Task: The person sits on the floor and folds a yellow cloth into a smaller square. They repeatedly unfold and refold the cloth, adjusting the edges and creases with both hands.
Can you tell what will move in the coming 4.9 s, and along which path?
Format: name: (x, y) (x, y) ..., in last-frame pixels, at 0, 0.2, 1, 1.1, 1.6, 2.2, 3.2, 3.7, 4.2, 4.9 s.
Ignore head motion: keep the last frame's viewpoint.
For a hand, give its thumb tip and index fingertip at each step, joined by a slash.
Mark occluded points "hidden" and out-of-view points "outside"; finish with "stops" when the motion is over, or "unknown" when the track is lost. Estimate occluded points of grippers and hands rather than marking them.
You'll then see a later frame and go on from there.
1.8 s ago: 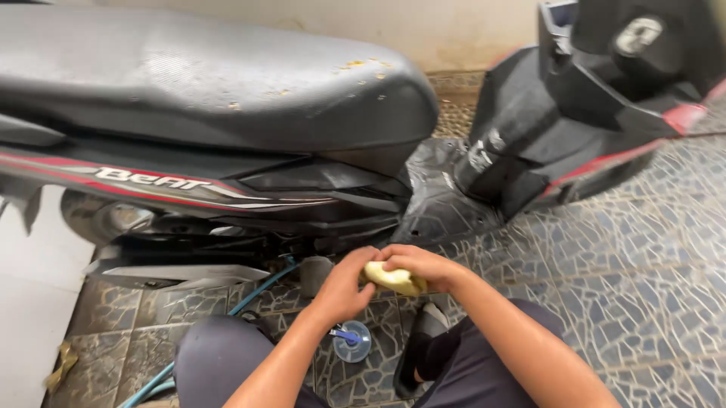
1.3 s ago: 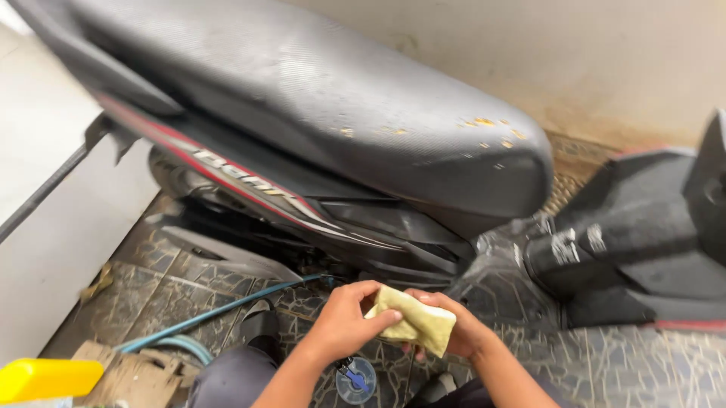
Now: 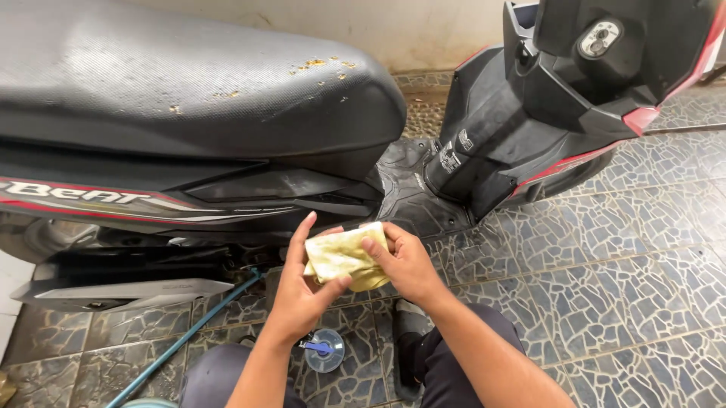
yellow cloth: (347, 257) (348, 256) (344, 253) (340, 255) (342, 256) (378, 281) (358, 260) (336, 279) (299, 271) (296, 273)
left hand: (348, 278)/(314, 215) (350, 265)/(332, 233) (337, 257)/(338, 241) (345, 260)/(319, 238) (334, 267)/(335, 261) (338, 267)/(328, 279) (297, 272)/(300, 233) (299, 263)/(287, 229) (305, 286)/(288, 232) (266, 288)/(251, 232)
right hand: (363, 241)/(358, 234) (369, 247)/(362, 222) (338, 276)/(360, 228) (348, 267)/(356, 230) (391, 242)/(386, 246) (428, 236)/(426, 237) (417, 251)/(413, 199) (399, 270)/(397, 227) (356, 278)/(356, 257) (364, 252)/(361, 245)

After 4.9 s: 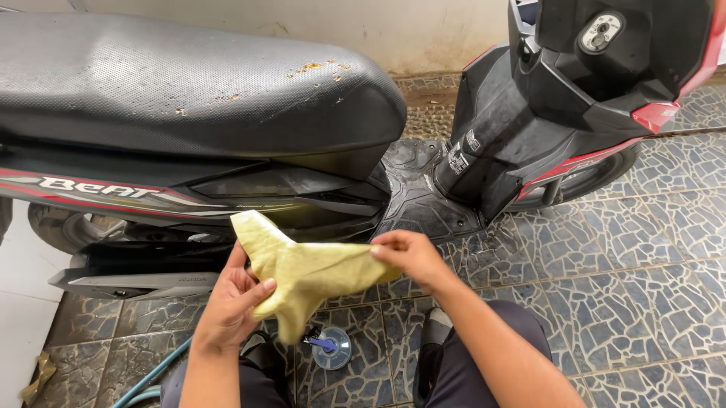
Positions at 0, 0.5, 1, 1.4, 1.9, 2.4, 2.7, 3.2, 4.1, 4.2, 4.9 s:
yellow cloth: (304, 271) (356, 265) (354, 254) (347, 267) (358, 262) (351, 261) (358, 272) (357, 281) (356, 281) (359, 281) (346, 292)
left hand: (274, 283)/(262, 230) (279, 276)/(266, 229) (277, 274)/(275, 258) (269, 270)/(271, 267) (258, 263)/(255, 257) (305, 257)/(303, 247) (331, 264)/(333, 255) (346, 269)/(350, 258) (347, 270)/(353, 259) (348, 270)/(353, 260) (330, 272)/(337, 264)
right hand: (372, 253)/(371, 246) (440, 212)/(435, 207) (430, 228)/(427, 217) (429, 232)/(425, 230) (449, 223)/(449, 224) (396, 241)/(395, 234) (380, 247)/(377, 240) (360, 266)/(363, 266) (354, 270)/(356, 267) (354, 272)/(354, 267) (386, 272)/(370, 241)

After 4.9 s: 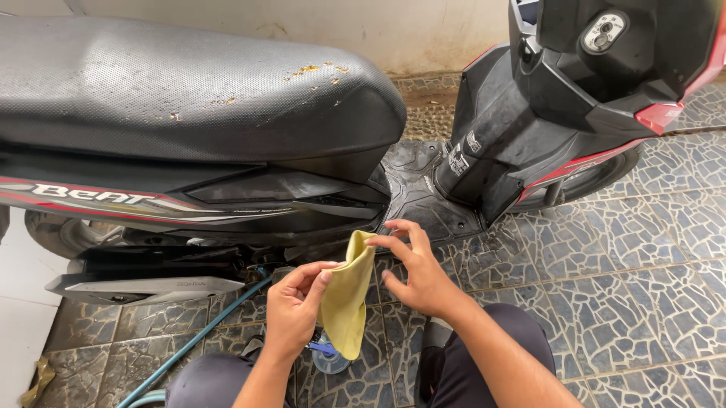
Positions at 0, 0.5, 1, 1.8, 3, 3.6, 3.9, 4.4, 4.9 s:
yellow cloth: (346, 295) (344, 291) (362, 298) (365, 268) (351, 279) (358, 289) (357, 293) (337, 281) (332, 281)
left hand: (330, 274)/(337, 267) (320, 272)/(325, 264) (307, 273)/(331, 240) (339, 289)/(328, 244) (327, 281)/(321, 246) (333, 282)/(328, 281) (325, 269)/(332, 284) (319, 265)/(313, 269) (312, 262)/(308, 267)
right hand: (386, 273)/(371, 243) (386, 273)/(396, 260) (392, 266)/(400, 247) (391, 275)/(378, 259) (384, 277)/(377, 250) (390, 269)/(394, 276) (388, 264)/(379, 274) (382, 282)/(374, 273) (381, 263)/(380, 265)

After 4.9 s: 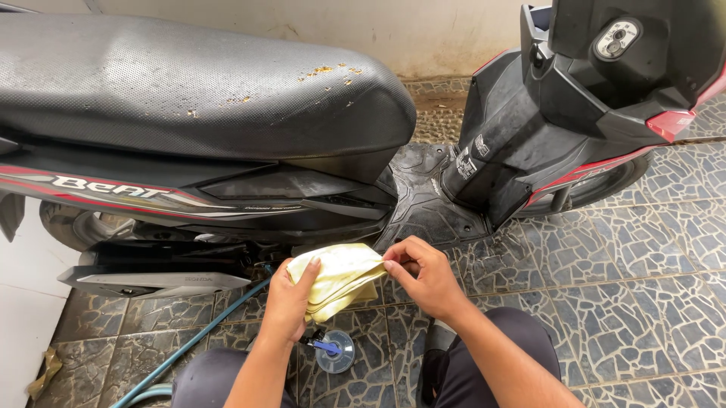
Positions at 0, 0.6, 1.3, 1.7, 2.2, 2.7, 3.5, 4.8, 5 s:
yellow cloth: (337, 279) (335, 271) (360, 271) (367, 272) (366, 277) (368, 273) (363, 265) (354, 276) (353, 276)
left hand: (317, 260)/(313, 264) (316, 258)/(309, 258) (344, 276)/(336, 251) (343, 270)/(339, 250) (346, 270)/(340, 252) (345, 272)/(337, 249) (343, 273)/(341, 242) (344, 272)/(354, 252) (342, 273)/(349, 256)
right hand: (386, 262)/(385, 264) (380, 276)/(378, 264) (384, 265)/(379, 250) (389, 267)/(385, 247) (387, 266)/(384, 243) (383, 269)/(388, 242) (369, 267)/(380, 234) (362, 274)/(373, 236) (359, 274)/(362, 250)

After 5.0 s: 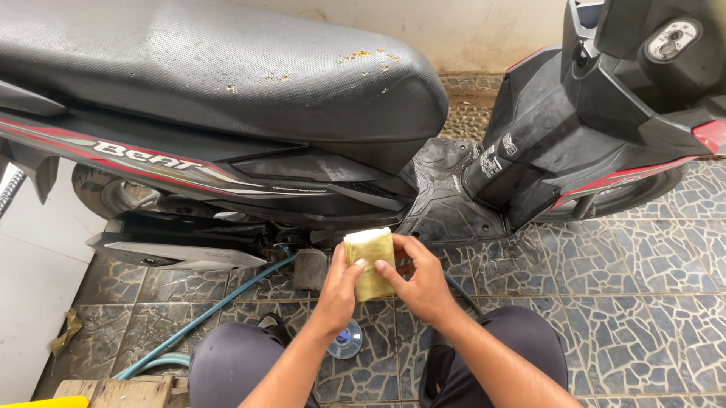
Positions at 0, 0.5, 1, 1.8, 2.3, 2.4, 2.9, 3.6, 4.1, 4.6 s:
yellow cloth: (371, 264) (373, 268) (366, 264) (393, 247) (400, 250) (400, 249) (397, 252) (400, 254) (409, 245) (410, 260)
left hand: (360, 260)/(368, 244) (364, 249)/(365, 256) (357, 243)/(360, 257) (381, 218)/(390, 246) (385, 216)/(394, 246) (384, 218)/(394, 244) (383, 222)/(390, 246) (388, 224)/(394, 248) (394, 225)/(401, 244) (404, 265)/(404, 245)
right hand: (378, 262)/(382, 239) (387, 247)/(376, 253) (373, 240)/(372, 249) (399, 218)/(400, 240) (405, 223)/(403, 238) (404, 224)/(403, 237) (398, 226)/(402, 245) (401, 227)/(402, 246) (411, 231)/(418, 222) (412, 269)/(412, 242)

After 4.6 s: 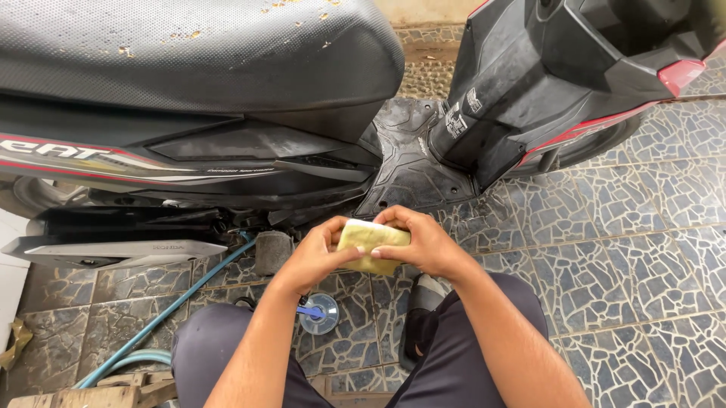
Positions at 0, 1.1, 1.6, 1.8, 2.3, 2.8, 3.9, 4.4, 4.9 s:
yellow cloth: (372, 246) (379, 251) (383, 271) (383, 272) (390, 290) (362, 262) (381, 258) (381, 253) (385, 254)
left hand: (366, 252)/(365, 230) (366, 282)/(370, 262) (374, 247)/(377, 242) (379, 248)/(386, 242) (389, 260)/(402, 266) (372, 228)/(374, 228) (365, 245)/(368, 249) (368, 254)/(366, 252) (370, 254)/(369, 246)
right hand: (375, 256)/(374, 226) (384, 253)/(387, 193) (389, 264)/(353, 297) (400, 236)/(366, 313) (401, 285)/(329, 343) (359, 284)/(341, 297) (376, 273)/(388, 265) (390, 246)/(392, 247) (374, 275)/(384, 256)

